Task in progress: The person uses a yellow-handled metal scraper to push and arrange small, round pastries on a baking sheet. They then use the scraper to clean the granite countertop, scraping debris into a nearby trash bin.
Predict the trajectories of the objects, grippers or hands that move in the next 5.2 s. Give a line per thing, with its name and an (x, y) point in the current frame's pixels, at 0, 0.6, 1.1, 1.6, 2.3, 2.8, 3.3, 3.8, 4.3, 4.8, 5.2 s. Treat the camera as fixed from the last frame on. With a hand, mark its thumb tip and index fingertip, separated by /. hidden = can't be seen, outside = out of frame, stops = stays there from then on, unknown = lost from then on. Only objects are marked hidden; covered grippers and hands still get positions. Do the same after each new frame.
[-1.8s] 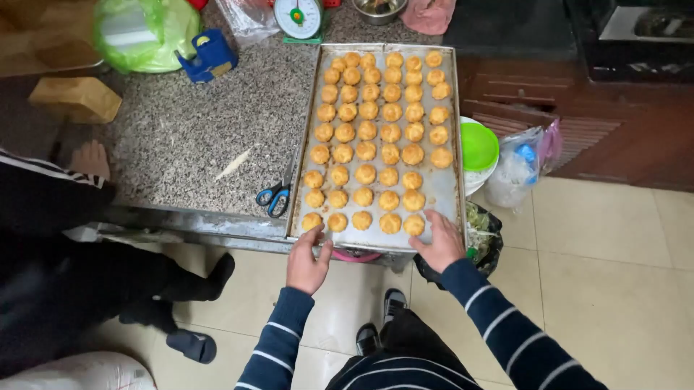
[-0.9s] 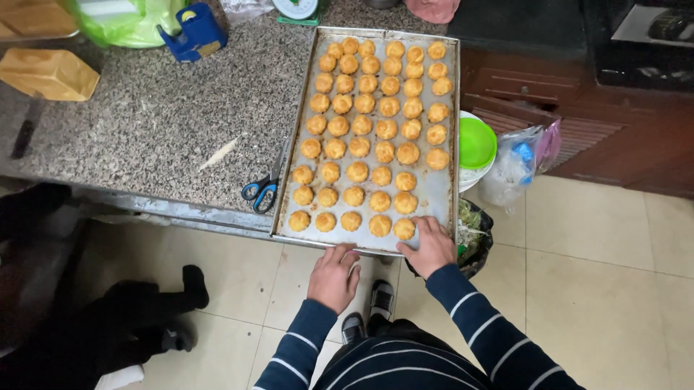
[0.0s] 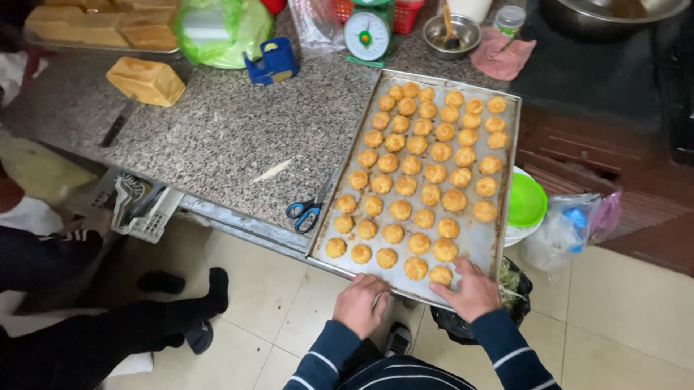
yellow-handled metal scraper: hidden hidden hidden hidden hidden (44, 203) (44, 203) (44, 203) (275, 135) (282, 184) (325, 287)
left hand: (385, 294)/(389, 292) (383, 302)/(386, 297) (377, 306)/(383, 299) (381, 303)/(384, 294) (349, 299)/(357, 295) (333, 302)/(340, 299) (337, 279)/(345, 275) (279, 184)/(284, 180) (264, 161)/(264, 136) (275, 212)/(270, 186) (322, 308)/(322, 287)
right hand: (432, 287)/(454, 263) (425, 287)/(456, 273) (421, 285)/(459, 261) (421, 286)/(459, 256) (421, 290)/(454, 251) (420, 281)/(458, 242) (423, 284)/(460, 247) (421, 279)/(458, 248) (414, 303)/(466, 262) (415, 309)/(463, 257) (414, 305)/(452, 253)

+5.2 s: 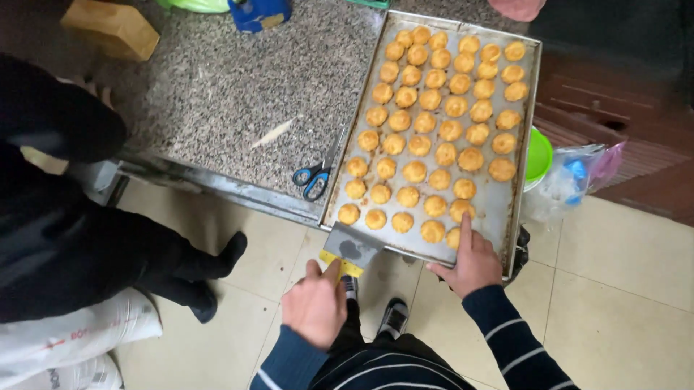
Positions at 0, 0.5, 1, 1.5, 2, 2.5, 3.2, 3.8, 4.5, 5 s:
yellow-handled metal scraper: (345, 258) (353, 251) (357, 233) (358, 229) (358, 221) (352, 224) (291, 224) (308, 182) (356, 187) (368, 177)
small round pastry: (348, 214) (348, 214) (349, 206) (349, 206) (350, 204) (340, 209) (355, 184) (351, 195) hidden hidden
small round pastry: (375, 219) (375, 219) (377, 213) (375, 212) (375, 207) (368, 218) (359, 200) (346, 215) hidden hidden
left hand: (343, 279)/(340, 257) (352, 282)/(347, 265) (355, 263)/(351, 240) (356, 258)/(352, 233) (359, 249)/(354, 221) (344, 247)/(341, 239) (276, 240)/(279, 219) (288, 203)/(292, 198) (355, 222)/(348, 194) (359, 218)/(360, 186)
right hand: (428, 267)/(467, 214) (428, 268)/(466, 217) (428, 268)/(466, 218) (428, 266)/(469, 217) (429, 263)/(473, 217) (387, 223)/(400, 195) (347, 197)/(362, 171) (349, 206)/(360, 181) (359, 227)/(372, 214) (366, 242)/(370, 206)

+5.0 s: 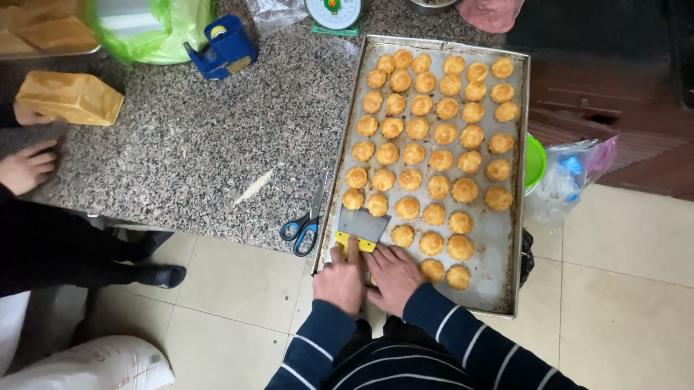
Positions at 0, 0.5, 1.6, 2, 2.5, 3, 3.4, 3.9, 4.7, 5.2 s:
yellow-handled metal scraper: (359, 234) (321, 243) (353, 216) (357, 208) (363, 197) (344, 215) (355, 226) (303, 233) (360, 192) (366, 178)
left hand: (355, 272)/(352, 237) (309, 269)/(300, 254) (349, 253)/(348, 232) (355, 238)/(353, 217) (358, 225)/(358, 202) (333, 234)/(333, 237) (336, 240)/(336, 238) (287, 259)/(292, 233) (366, 222)/(359, 209) (362, 205)/(362, 188)
right hand: (366, 292)/(366, 252) (359, 255)/(363, 242) (365, 259)/(367, 237) (366, 261)/(364, 237) (364, 263)/(363, 239) (377, 234)/(371, 227) (357, 187)/(365, 173) (354, 188)/(356, 178) (357, 233)/(360, 214) (358, 241)/(348, 214)

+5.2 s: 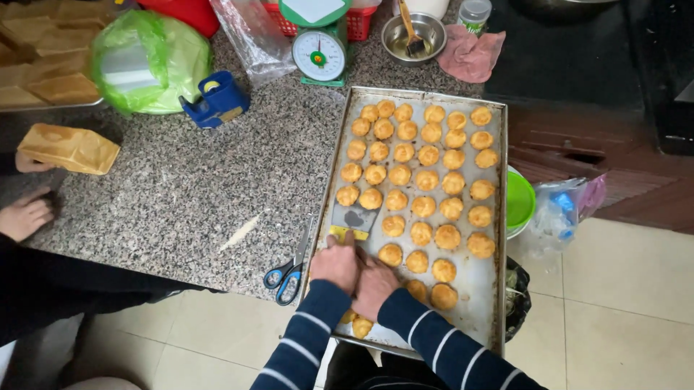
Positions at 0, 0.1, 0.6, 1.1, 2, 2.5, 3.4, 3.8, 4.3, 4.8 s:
yellow-handled metal scraper: (351, 225) (352, 228) (359, 203) (333, 201) (349, 181) (361, 169) (364, 143) (362, 145) (323, 146) (375, 332)
left hand: (347, 253)/(348, 234) (354, 255)/(349, 244) (356, 224)/(357, 208) (325, 233)/(328, 227) (346, 216)/(345, 187) (358, 196)/(357, 176) (360, 161)/(361, 144) (349, 146)/(348, 155) (313, 163)/(316, 158) (358, 376)/(361, 333)
right hand: (342, 291)/(333, 263) (341, 287)/(336, 267) (346, 290)/(359, 291) (372, 200)/(374, 195) (352, 229)/(359, 209) (360, 229)/(369, 225) (344, 232)/(361, 213) (343, 226)/(358, 202) (373, 225)/(378, 203) (452, 293)/(455, 283)

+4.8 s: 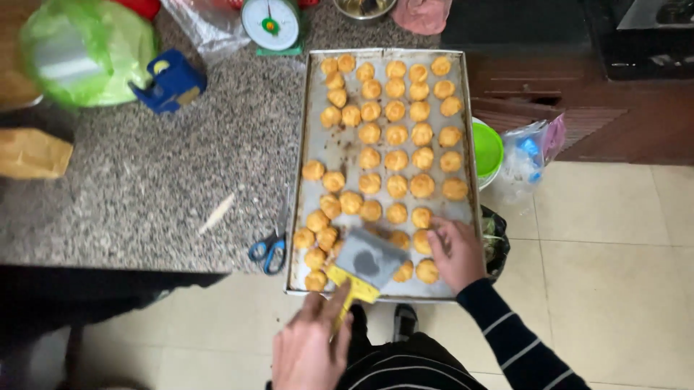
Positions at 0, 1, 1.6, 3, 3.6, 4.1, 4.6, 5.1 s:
yellow-handled metal scraper: (361, 275) (384, 301) (384, 291) (366, 292) (319, 296) (335, 269) (376, 244) (384, 240)
left hand: (350, 317)/(347, 279) (388, 348)/(380, 311) (390, 334)/(385, 300) (372, 313)/(362, 330) (321, 333)/(310, 306) (338, 304)/(325, 276) (375, 270)/(370, 258) (387, 268)/(380, 266)
right hand: (431, 234)/(433, 224) (421, 277)/(432, 256) (422, 281)/(430, 256) (387, 251)/(391, 225) (364, 252)/(369, 230) (362, 259)/(370, 248) (383, 287)/(388, 249) (397, 300)/(391, 276)

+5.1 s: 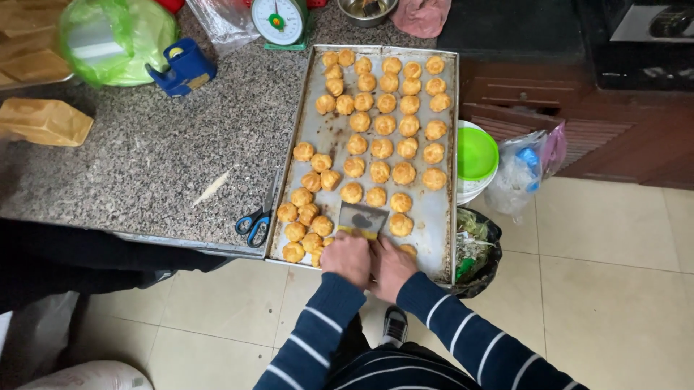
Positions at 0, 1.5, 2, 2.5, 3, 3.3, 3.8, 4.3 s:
yellow-handled metal scraper: (360, 224) (360, 192) (344, 207) (284, 209) (272, 198) (304, 176) (361, 180) (366, 170)
left hand: (360, 249)/(355, 249) (359, 207)/(355, 190) (338, 230)/(335, 231) (280, 238)/(273, 214) (264, 226)/(259, 200) (293, 202)/(293, 176) (357, 203)/(354, 191) (365, 191)/(360, 181)
right hand: (367, 282)/(365, 260) (359, 284)/(372, 268) (368, 249)/(367, 237) (358, 176)/(362, 154) (349, 177)/(359, 168) (345, 191)/(354, 195) (369, 222)/(369, 206) (362, 207)/(364, 208)

